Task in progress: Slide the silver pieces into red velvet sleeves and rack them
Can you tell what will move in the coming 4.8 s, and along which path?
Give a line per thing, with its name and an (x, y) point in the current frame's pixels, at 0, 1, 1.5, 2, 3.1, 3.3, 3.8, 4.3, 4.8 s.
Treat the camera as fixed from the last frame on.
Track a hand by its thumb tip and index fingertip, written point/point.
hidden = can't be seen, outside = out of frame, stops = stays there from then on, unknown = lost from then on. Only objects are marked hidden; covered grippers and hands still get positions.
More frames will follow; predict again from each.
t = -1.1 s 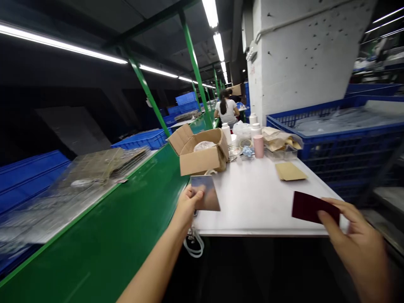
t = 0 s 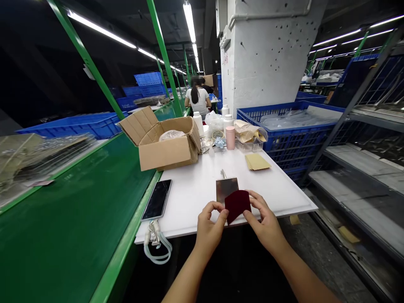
silver metal plate with stem: (227, 190) (227, 177) stops
red velvet square: (238, 205) (228, 195) stops
left hand: (225, 209)/(224, 212) (218, 191)/(215, 198) stops
right hand: (246, 209)/(244, 196) (239, 187)/(240, 191) (239, 187)/(240, 191) (239, 197)/(237, 196) (239, 187)/(239, 191) stops

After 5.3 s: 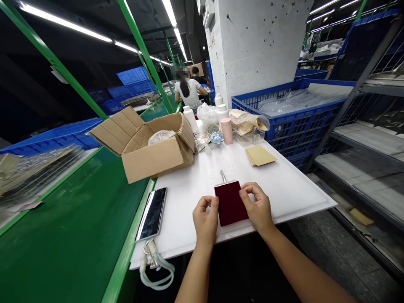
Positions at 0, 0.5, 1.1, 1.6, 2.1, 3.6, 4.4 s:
left hand: (216, 198)/(216, 205) (217, 196)/(216, 205) (219, 195)/(216, 204) (209, 192)/(210, 197) (217, 188)/(217, 187) (219, 202)/(219, 193) (219, 209)/(222, 202)
right hand: (243, 191)/(243, 196) (245, 192)/(243, 196) (243, 191)/(243, 195) (246, 191)/(244, 196) (248, 207)/(244, 191) (232, 196)/(231, 191) (242, 203)/(239, 196)

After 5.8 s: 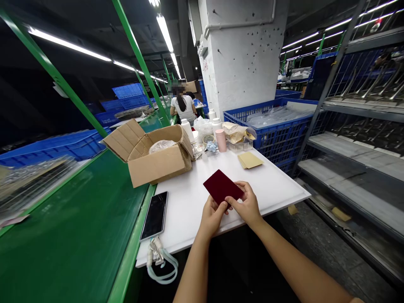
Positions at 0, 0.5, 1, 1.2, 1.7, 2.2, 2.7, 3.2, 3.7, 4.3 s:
red velvet square: (222, 188) (218, 189) (219, 187) (221, 188) (222, 187) (226, 189) (230, 193) (227, 193) (227, 190) (224, 194)
right hand: (228, 197)/(235, 183) (237, 188)/(230, 187) (229, 195)/(231, 186) (231, 190)/(229, 187) (231, 192)/(227, 187) (234, 187)/(232, 196) (237, 186)/(234, 197) (235, 193)/(227, 189) (233, 198)/(227, 186) (231, 207)/(226, 189)

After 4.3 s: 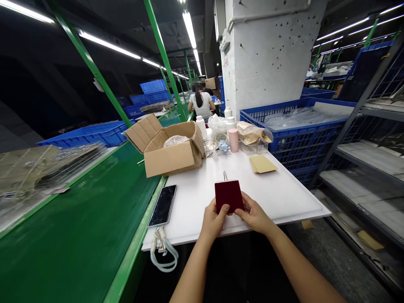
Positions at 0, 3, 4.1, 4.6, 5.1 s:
red velvet square: (263, 164) (263, 164) (258, 162) (254, 163) (231, 173)
left hand: (228, 204)/(227, 202) (243, 186)/(245, 185) (226, 171)/(229, 171) (226, 167)/(229, 166) (236, 168)/(238, 168)

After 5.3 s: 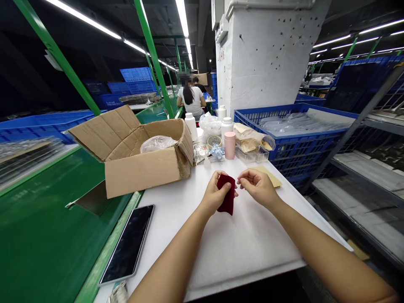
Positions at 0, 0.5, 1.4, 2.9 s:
red velvet square: (227, 194) (224, 187) (224, 186) (232, 192)
left hand: (234, 182)/(229, 176) (235, 184)/(231, 186) (236, 186)/(231, 187) (230, 182)/(223, 175)
right hand: (240, 180)/(239, 180) (238, 186)/(237, 187) stops

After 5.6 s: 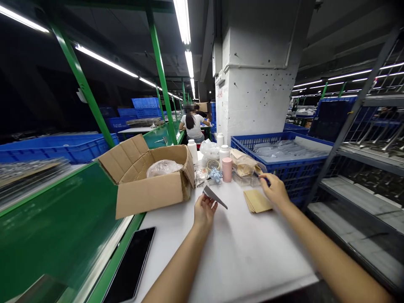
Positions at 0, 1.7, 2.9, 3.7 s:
red velvet square: (215, 197) (320, 279) (239, 273) (229, 256)
silver metal plate with stem: (39, 291) (225, 250) (225, 232) (225, 232)
left hand: (206, 195)/(209, 195) (226, 251)/(219, 242) (223, 269)/(221, 277) (214, 251)/(212, 261)
right hand: (259, 182)/(256, 178) (336, 296)/(323, 269) (251, 256)/(253, 260) (241, 243)/(242, 249)

